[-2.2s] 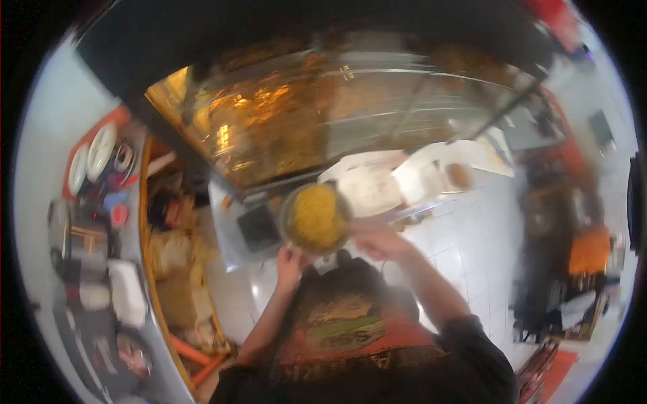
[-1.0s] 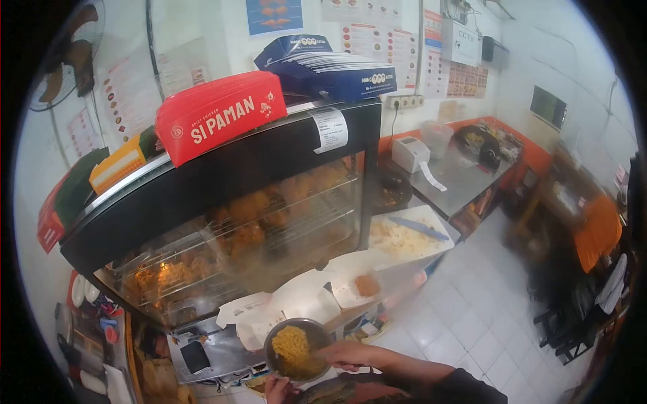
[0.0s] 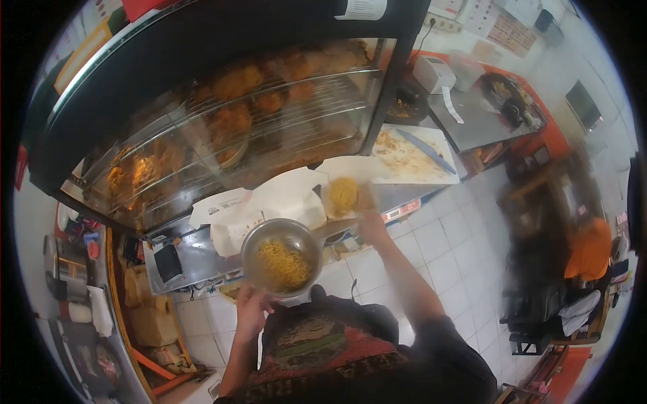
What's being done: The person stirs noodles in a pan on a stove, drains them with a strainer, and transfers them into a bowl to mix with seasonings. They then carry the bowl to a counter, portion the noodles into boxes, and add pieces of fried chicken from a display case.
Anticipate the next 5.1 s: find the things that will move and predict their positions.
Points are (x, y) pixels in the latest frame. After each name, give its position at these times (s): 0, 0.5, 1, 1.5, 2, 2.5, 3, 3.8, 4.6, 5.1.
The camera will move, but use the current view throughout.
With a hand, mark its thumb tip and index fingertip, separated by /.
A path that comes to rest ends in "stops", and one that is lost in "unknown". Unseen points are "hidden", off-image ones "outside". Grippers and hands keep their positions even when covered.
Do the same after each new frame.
stainless steel mixing bowl: (282, 258) (275, 256) (274, 255) (272, 252) (281, 252) (274, 249) (260, 242) (251, 234) (245, 234) (240, 237)
metal serving ladle: (349, 200) (352, 200) (346, 199) (353, 198) (285, 240) (277, 242) (277, 243) (272, 239) (259, 248) (281, 220)
left hand: (263, 289)/(262, 283) (256, 287)/(255, 280) (256, 285)/(254, 280) (256, 284)/(254, 278) (258, 283)/(257, 277) (256, 284)/(253, 281) (251, 281)/(249, 280) (257, 275)/(254, 274) (249, 269)/(246, 269) (243, 268)/(241, 272)
right hand: (360, 220)/(357, 217) (361, 222)/(362, 207) (355, 219)/(355, 210) (367, 218)/(364, 212) (310, 254)/(300, 242) (314, 259)/(299, 247) (312, 254)/(301, 240) (299, 256)/(296, 262) (282, 255)/(278, 258) (310, 230)/(311, 234)

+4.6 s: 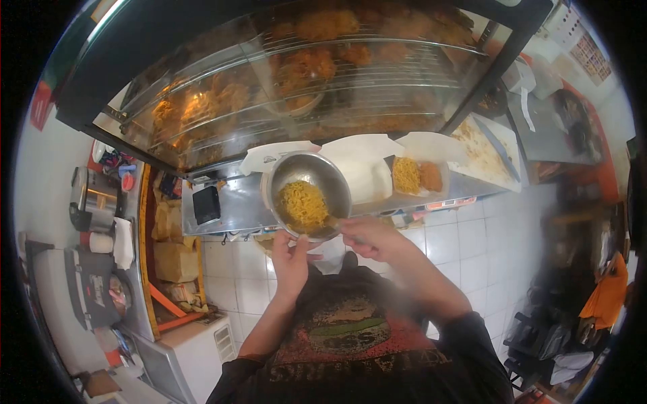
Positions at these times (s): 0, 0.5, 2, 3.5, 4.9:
stainless steel mixing bowl: (308, 196) (301, 197) (285, 201) (159, 324) hidden
metal serving ladle: (319, 213) (351, 187) (365, 170) (161, 322) hidden
left hand: (304, 235)/(300, 235) (297, 233)/(293, 237) (281, 240)/(278, 239) (178, 349)/(176, 346) (194, 312)/(195, 311)
right hand: (345, 227)/(337, 228) (380, 206)/(379, 211) (383, 199)/(378, 204) (214, 280)/(213, 260) (221, 288)/(228, 276)

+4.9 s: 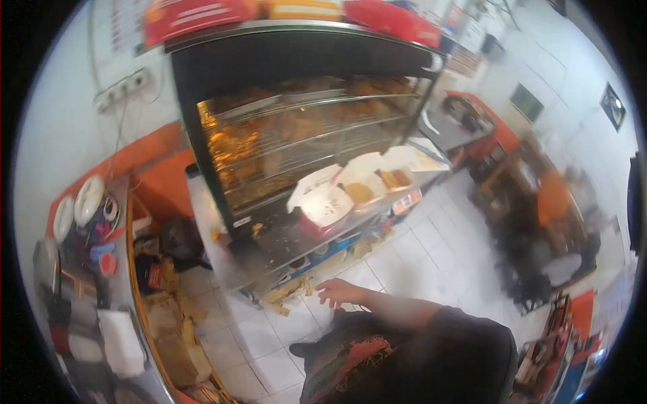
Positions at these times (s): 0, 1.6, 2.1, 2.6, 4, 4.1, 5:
left hand: (254, 391)/(252, 391) (428, 159)/(424, 159) unknown
right hand: (329, 292)/(322, 285) (458, 141)/(458, 140) unknown

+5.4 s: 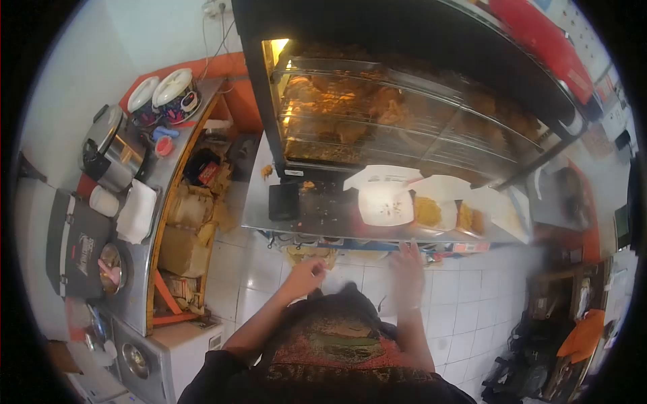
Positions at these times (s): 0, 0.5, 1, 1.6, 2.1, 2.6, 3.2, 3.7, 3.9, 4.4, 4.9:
white paper takeout box: (433, 207) (433, 207) (433, 207) (437, 212) (458, 223) (401, 216) (275, 189) (282, 186) stops
left hand: (324, 274)/(325, 270) (357, 217)/(351, 211) (344, 222)/(341, 218) (405, 241)/(404, 239) (412, 237)/(411, 229) (373, 220)/(375, 217) (247, 196)/(254, 197) (252, 215)/(255, 206) (260, 230)/(266, 213) (278, 205)/(281, 176) (357, 162)/(341, 129)
right hand: (412, 260)/(413, 245) (400, 222)/(403, 217) (441, 228)/(443, 229) (463, 226)/(461, 226) (482, 247)/(483, 244) (430, 239)/(434, 234) (301, 200)/(312, 197) (310, 199)/(322, 198) (324, 207)/(330, 205) (351, 220)/(356, 215) (403, 227)/(407, 221)

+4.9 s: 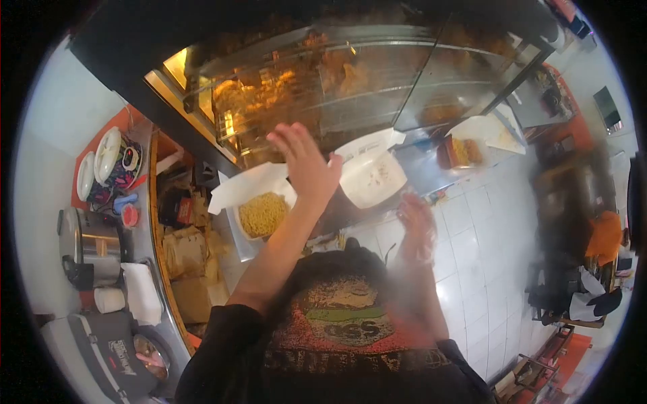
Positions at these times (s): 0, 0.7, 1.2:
sliding glass door: (318, 96) (430, 68) (446, 49)
left hand: (331, 153)/(297, 124) (368, 154)/(356, 120) (306, 257)/(312, 246)
right hand: (413, 208)/(413, 196) (359, 80)/(358, 41) (370, 26)/(362, 12)

